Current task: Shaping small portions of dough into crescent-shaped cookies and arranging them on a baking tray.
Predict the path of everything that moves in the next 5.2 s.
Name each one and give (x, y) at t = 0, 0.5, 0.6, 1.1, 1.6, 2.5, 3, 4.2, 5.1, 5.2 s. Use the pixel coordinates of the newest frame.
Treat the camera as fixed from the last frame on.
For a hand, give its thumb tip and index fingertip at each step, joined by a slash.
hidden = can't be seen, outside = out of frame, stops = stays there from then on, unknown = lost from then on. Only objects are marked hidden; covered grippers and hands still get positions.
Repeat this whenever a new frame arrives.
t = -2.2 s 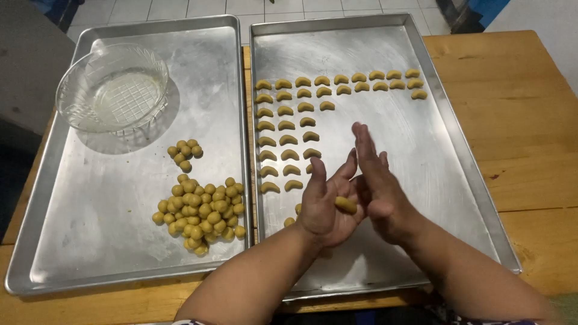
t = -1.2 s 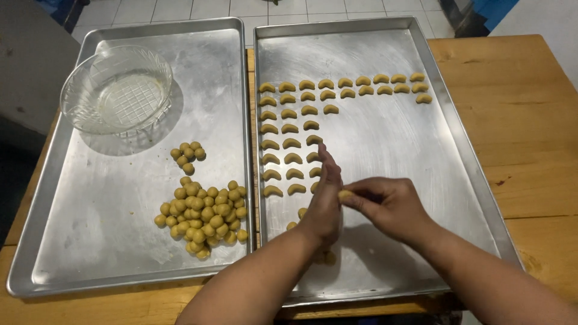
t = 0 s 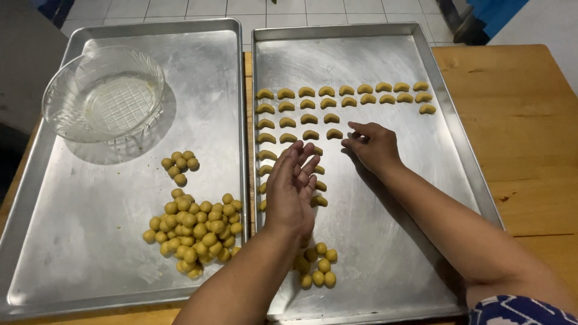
yellow dough piece: (331, 255) (331, 255) (333, 259) (342, 229) hidden hidden hidden hidden hidden (353, 238)
left hand: (293, 155)/(302, 143) (343, 173)/(353, 165) (348, 175)/(356, 168) (340, 174)/(369, 182) (300, 172)/(355, 176) (319, 182)/(386, 178) (317, 188)/(373, 179) (310, 181)/(382, 174) (311, 176)/(392, 174) (299, 175)/(379, 171)
right hand: (345, 142)/(348, 128) (336, 271)/(329, 248) (333, 265)/(330, 249) (340, 231)/(338, 222) (349, 246)/(360, 156) (355, 239)/(383, 152) (328, 295)/(348, 184) (350, 260)/(374, 163) (340, 275)/(342, 173) (361, 255)/(363, 160)

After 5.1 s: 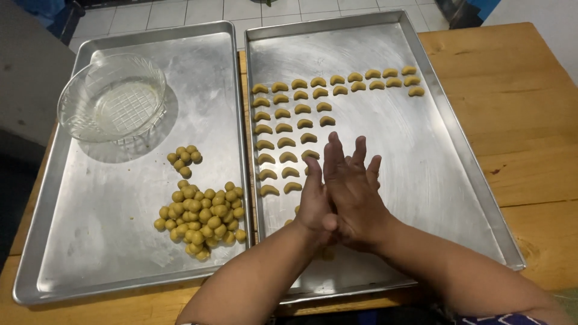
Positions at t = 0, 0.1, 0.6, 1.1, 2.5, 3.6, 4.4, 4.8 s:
left hand: (300, 151)/(375, 146) (290, 153)/(364, 145) (300, 163)/(366, 146) (302, 152)/(366, 131) (312, 169)/(345, 143) (310, 182)/(348, 147) (308, 158)/(362, 140) (285, 159)/(329, 146)
right hand: (330, 237)/(328, 148) (347, 217)/(348, 135) (363, 188)/(367, 120) (347, 220)/(355, 130) (330, 267)/(340, 163) (365, 201)/(380, 121) (348, 207)/(364, 127) (338, 211)/(338, 187)

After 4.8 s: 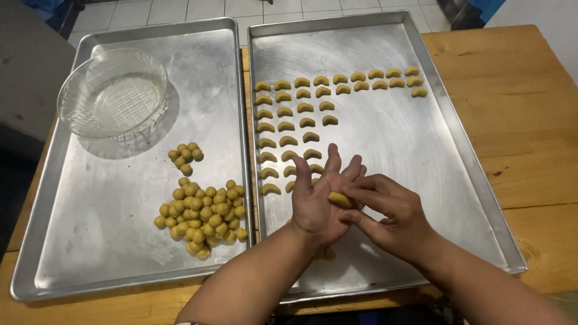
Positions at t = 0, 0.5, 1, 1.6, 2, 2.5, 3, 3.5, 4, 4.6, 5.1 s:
yellow dough piece: (340, 200) (353, 196) (353, 145) (329, 135) stops
yellow dough piece: hidden hidden hidden (317, 225) (317, 225) (327, 216) (338, 207) hidden hidden hidden hidden
left hand: (288, 160)/(332, 147) (341, 169)/(335, 142) (296, 149)/(291, 138) (297, 143)/(280, 134) (295, 142)/(280, 131) (320, 149)/(331, 136) (329, 157)/(361, 158) (301, 150)/(375, 143) (327, 167)/(395, 166) (311, 162)/(360, 159) (307, 164)/(363, 150)
right hand: (341, 213)/(342, 189) (352, 197)/(344, 191) (355, 145)/(357, 142) (333, 137)/(336, 133) (347, 142)/(348, 132) (319, 243)/(317, 235) (334, 214)/(334, 199) (354, 220)/(349, 140) (359, 212)/(385, 127) (328, 285)/(332, 197) (339, 259)/(357, 168)

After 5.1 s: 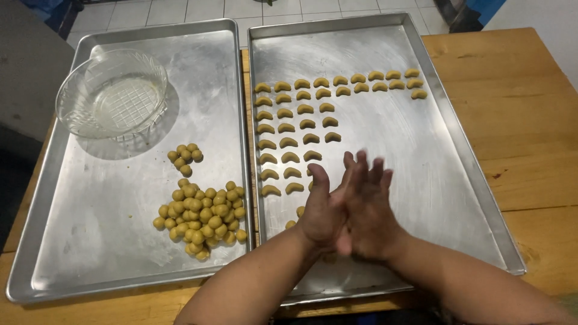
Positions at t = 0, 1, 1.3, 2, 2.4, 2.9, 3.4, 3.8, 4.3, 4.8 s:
yellow dough piece: hidden hidden (361, 209) hidden hidden (353, 222) (356, 208) (355, 206) (355, 204) (348, 201)
left hand: (305, 165)/(361, 151) (320, 169)/(385, 170) (303, 158)/(372, 136) (309, 168)/(372, 156) (304, 169)/(343, 152) (309, 177)/(372, 147) (320, 183)/(377, 151) (315, 172)/(359, 135) (310, 186)/(350, 153) (313, 166)/(358, 134)
right hand: (338, 260)/(355, 169) (362, 212)/(390, 128) (352, 231)/(369, 145) (341, 254)/(348, 158) (338, 282)/(333, 194) (352, 241)/(361, 161) (369, 203)/(384, 132) (358, 213)/(379, 135) (371, 202)/(387, 128) (350, 226)/(370, 141)

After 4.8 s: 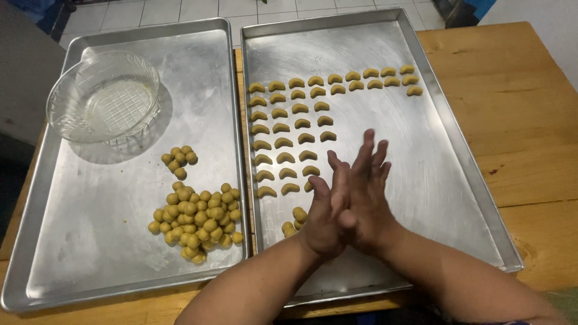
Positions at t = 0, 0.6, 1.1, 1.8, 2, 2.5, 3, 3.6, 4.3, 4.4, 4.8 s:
yellow dough piece: (346, 203) (339, 200) (349, 207) (357, 115) (346, 108) (341, 105) stops
yellow dough piece: hidden hidden hidden hidden hidden (326, 245) (326, 245) (341, 238) hidden hidden hidden
left hand: (310, 168)/(356, 134) (280, 162)/(334, 149) (329, 164)/(339, 149) (322, 159)/(314, 151) (327, 161)/(315, 151) (329, 164)/(313, 149) (329, 154)/(331, 145) (345, 159)/(354, 156) (300, 146)/(359, 136) (320, 162)/(377, 158) (316, 163)/(375, 144)
right hand: (348, 228)/(369, 142) (343, 220)/(346, 188) (350, 211)/(346, 198) (359, 118)/(361, 109) (343, 113)/(348, 104) (341, 113)/(343, 100) (352, 185)/(350, 173) (346, 246)/(337, 233) (330, 197)/(346, 143) (359, 179)/(373, 121) (367, 199)/(377, 126)

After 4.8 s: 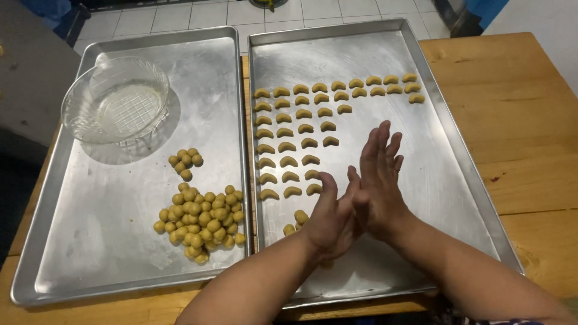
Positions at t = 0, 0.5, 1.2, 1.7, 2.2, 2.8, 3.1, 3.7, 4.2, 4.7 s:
left hand: (313, 167)/(370, 149) (306, 165)/(368, 153) (306, 165)/(371, 172) (304, 168)/(365, 166) (302, 170)/(362, 161) (301, 163)/(365, 167) (310, 173)/(366, 171) (294, 167)/(342, 157) (315, 182)/(350, 157) (304, 173)/(367, 155)
right hand: (363, 202)/(374, 131) (331, 248)/(356, 152) (350, 207)/(372, 135) (356, 205)/(380, 127) (327, 190)/(362, 139) (324, 282)/(328, 184) (324, 250)/(349, 156) (332, 282)/(323, 200) (337, 252)/(348, 166) (353, 226)/(371, 142)

